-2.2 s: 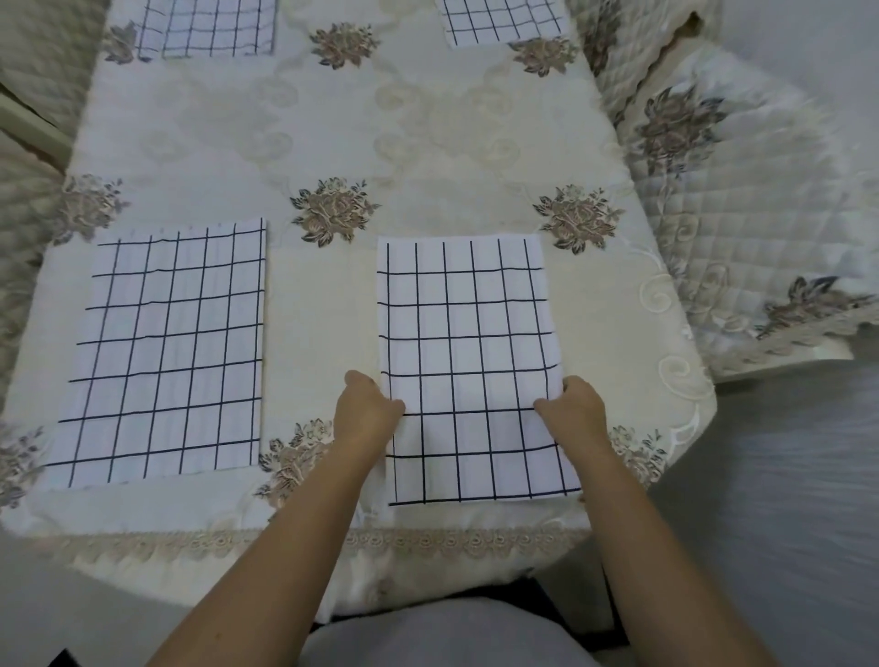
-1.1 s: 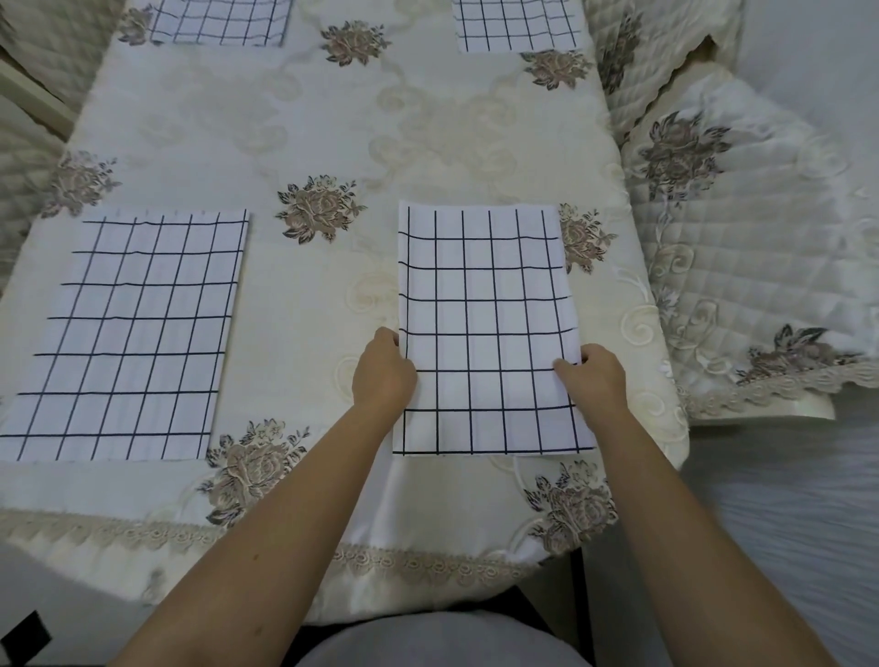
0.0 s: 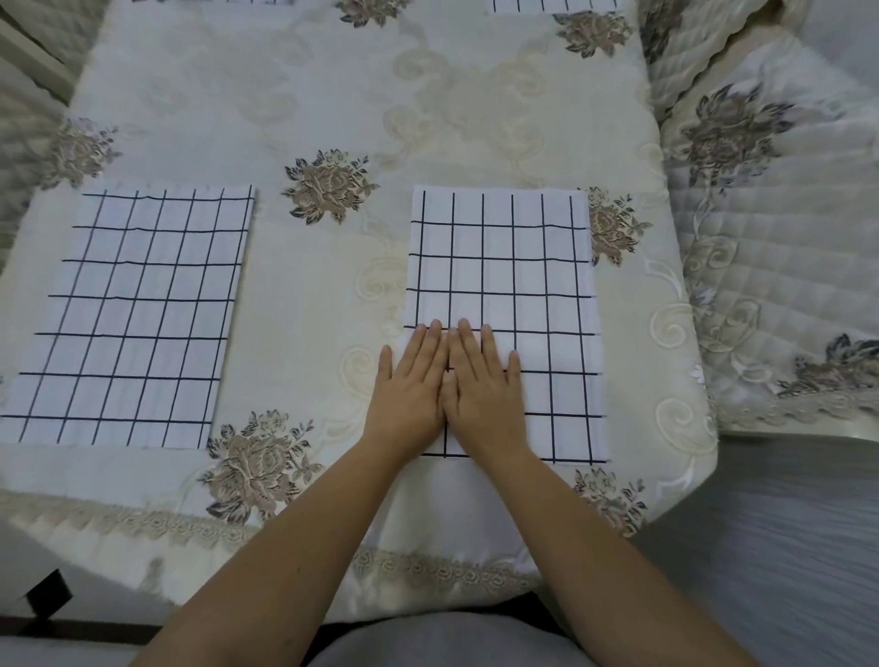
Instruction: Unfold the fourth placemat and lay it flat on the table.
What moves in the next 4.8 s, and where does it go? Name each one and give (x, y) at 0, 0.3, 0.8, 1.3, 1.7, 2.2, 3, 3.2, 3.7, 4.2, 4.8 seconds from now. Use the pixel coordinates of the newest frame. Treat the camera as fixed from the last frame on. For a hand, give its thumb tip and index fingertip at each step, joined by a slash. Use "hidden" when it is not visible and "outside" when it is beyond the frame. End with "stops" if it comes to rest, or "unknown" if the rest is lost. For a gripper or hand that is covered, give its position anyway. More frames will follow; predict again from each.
left hand: (444, 377)/(441, 335) (437, 382)/(425, 339) (440, 314)/(426, 270) (444, 301)/(432, 259) (434, 277)/(431, 274) (446, 232)/(437, 192) (321, 289)/(321, 255) (232, 323)/(241, 295) (100, 397)/(62, 333) (110, 463)/(99, 350) (128, 439)/(119, 345)
right hand: (449, 375)/(453, 341) (530, 378)/(542, 341) (498, 300)/(514, 266) (497, 285)/(511, 248) (535, 251)/(549, 239) (477, 224)/(485, 195) (369, 304)/(376, 288) (296, 338)/(303, 314) (196, 364)/(191, 372) (227, 368)/(214, 385) (240, 362)/(232, 388)

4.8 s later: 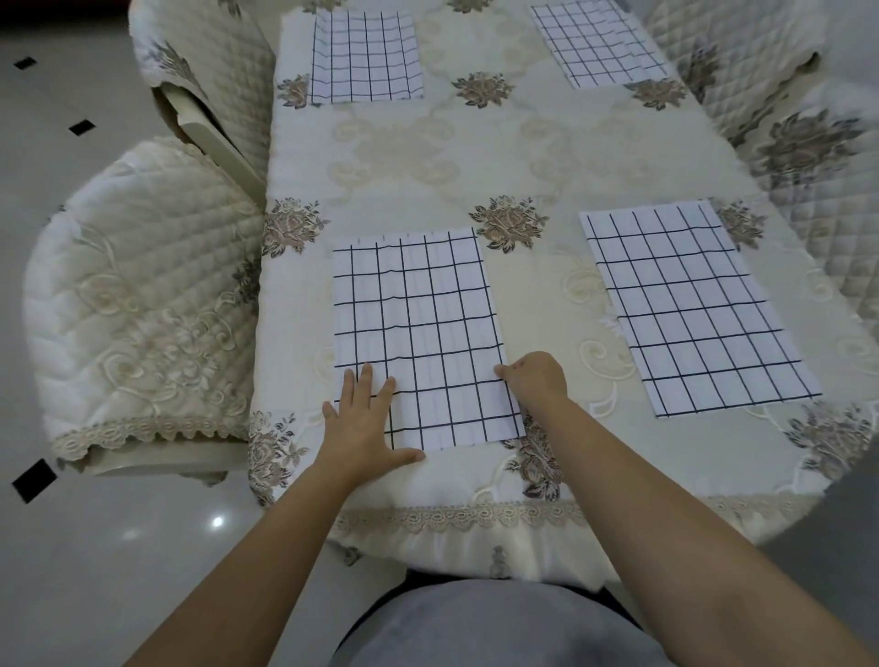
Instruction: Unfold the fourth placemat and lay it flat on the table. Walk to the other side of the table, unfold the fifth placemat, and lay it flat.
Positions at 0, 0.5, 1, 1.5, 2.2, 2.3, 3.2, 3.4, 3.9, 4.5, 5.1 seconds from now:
left hand: (425, 449)/(389, 371) (420, 447)/(384, 374) (420, 449)/(385, 375) (402, 389)/(397, 349) (396, 391)/(386, 364) (395, 383)/(384, 369) (370, 308)/(363, 303) (393, 277)/(390, 268) (362, 273)/(350, 252) (411, 405)/(413, 392) (329, 420)/(345, 403)
right hand: (498, 368)/(521, 383) (496, 367)/(520, 384) (494, 366)/(515, 366) (413, 399)/(411, 380) (488, 375)/(493, 339) (485, 361)/(488, 346) (466, 291)/(471, 286) (418, 265)/(419, 255) (462, 259)/(467, 230) (446, 390)/(440, 374) (390, 356)/(371, 358)

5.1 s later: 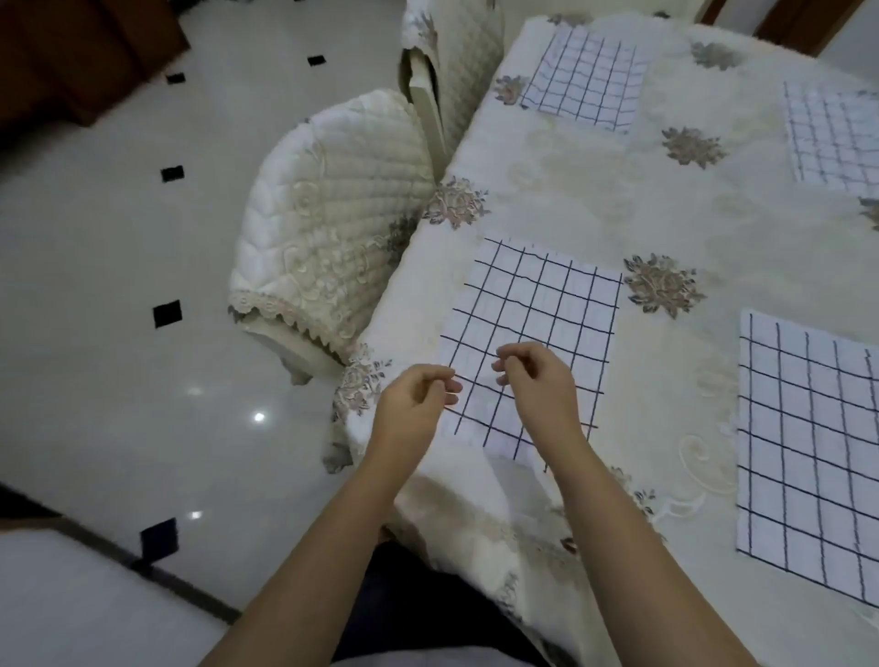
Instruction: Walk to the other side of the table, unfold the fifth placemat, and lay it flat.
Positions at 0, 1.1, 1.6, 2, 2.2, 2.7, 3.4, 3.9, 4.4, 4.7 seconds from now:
left hand: (432, 379)/(453, 373) outside outside outside outside outside outside outside outside outside
right hand: (508, 352)/(491, 346) (23, 167)/outside outside outside outside outside outside outside outside outside

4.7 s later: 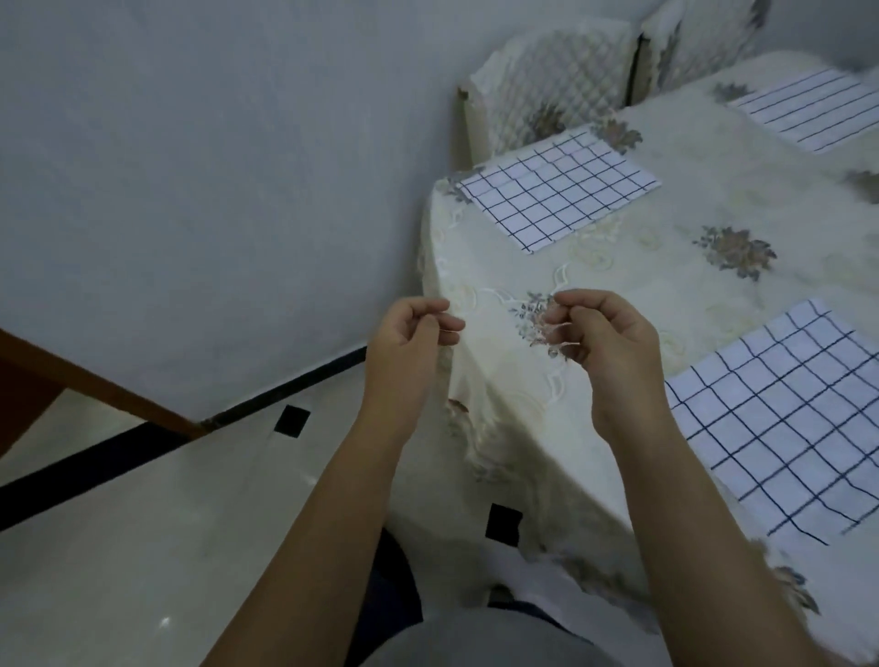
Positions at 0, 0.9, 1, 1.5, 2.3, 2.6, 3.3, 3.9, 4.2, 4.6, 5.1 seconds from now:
white black-grid placemat: (559, 188) (559, 188) (559, 188) (559, 188) (552, 191) (552, 194) (569, 209) stops
left hand: (428, 312)/(450, 302) (488, 141)/(504, 134) (511, 137)/(528, 129) (545, 143)/(559, 138) (529, 187)/(531, 160) (533, 191)/(536, 164) (546, 207)/(554, 179) (548, 218)/(554, 189) (546, 216)/(553, 187) (545, 217)/(552, 190) (556, 204)/(572, 195)
right hand: (571, 316)/(553, 296) (584, 176)/(576, 148) (604, 172)/(598, 146) (615, 175)/(610, 157) (590, 210)/(581, 215) (590, 213)/(599, 230) (609, 245)/(605, 235) (620, 248)/(612, 243) (622, 245)/(614, 240) (622, 250)/(612, 245) (623, 229)/(636, 238)

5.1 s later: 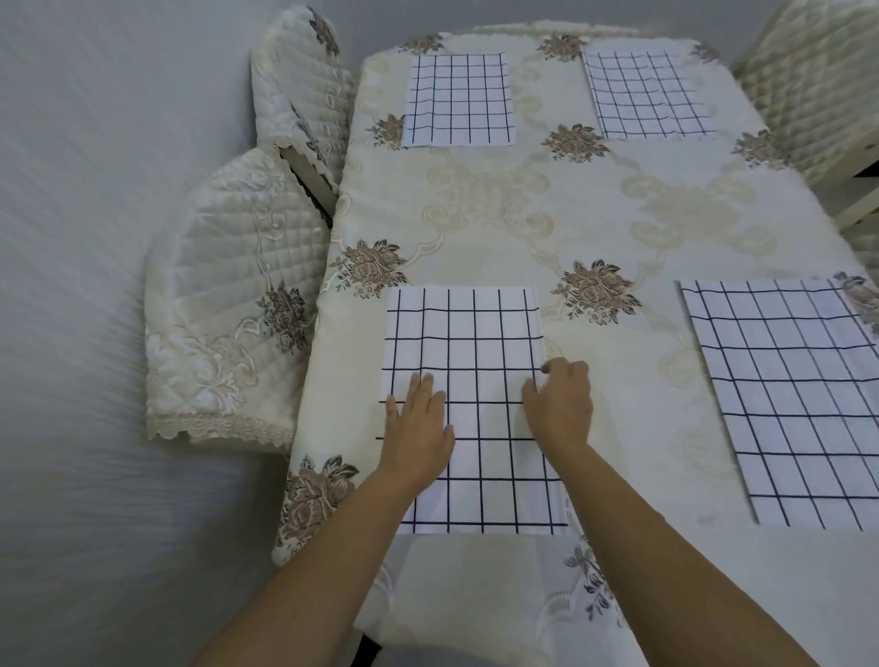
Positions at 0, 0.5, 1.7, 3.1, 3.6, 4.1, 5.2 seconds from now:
left hand: (446, 419)/(438, 384) (454, 415)/(448, 393) (451, 335)/(445, 315) (408, 403)/(396, 372) (442, 451)/(434, 408) (412, 445)/(409, 418) (440, 552)/(361, 471)
right hand: (535, 379)/(549, 371) (465, 411)/(471, 376) (460, 328)/(465, 309) (511, 384)/(524, 349) (462, 454)/(472, 415) (506, 452)/(519, 414) (522, 550)/(562, 454)

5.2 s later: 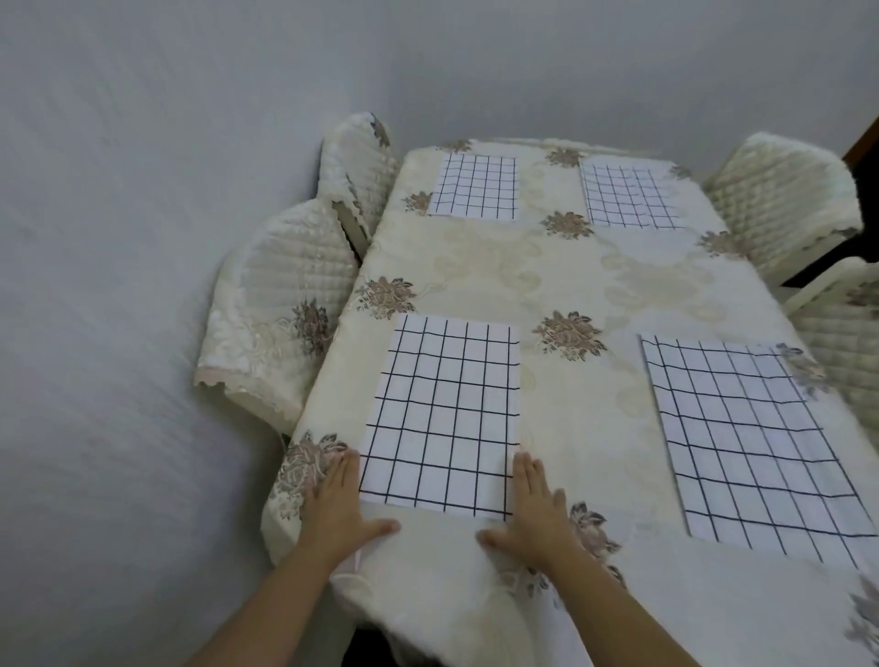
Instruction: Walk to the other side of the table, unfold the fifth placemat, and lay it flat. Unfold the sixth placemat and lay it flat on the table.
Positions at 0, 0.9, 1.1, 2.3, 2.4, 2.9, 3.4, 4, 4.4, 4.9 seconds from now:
white black-grid placemat: (445, 408) (448, 393) (450, 384) (449, 367) stops
left hand: (405, 519)/(351, 444) (402, 475)/(364, 416) (404, 462)/(369, 404) (407, 439)/(391, 391) (409, 440)/(391, 392) (427, 432)/(422, 398) (415, 432)/(399, 394) (519, 487)/(526, 480) (615, 468)/(613, 459) (691, 465)/(672, 444)
right hand: (476, 526)/(521, 452) (496, 460)/(511, 422) (499, 448)/(507, 418) (509, 423)/(509, 414) (508, 424)/(511, 411) (459, 436)/(459, 401) (497, 440)/(502, 409) (552, 441)/(542, 427) (649, 445)/(634, 432) (788, 465)/(768, 451)

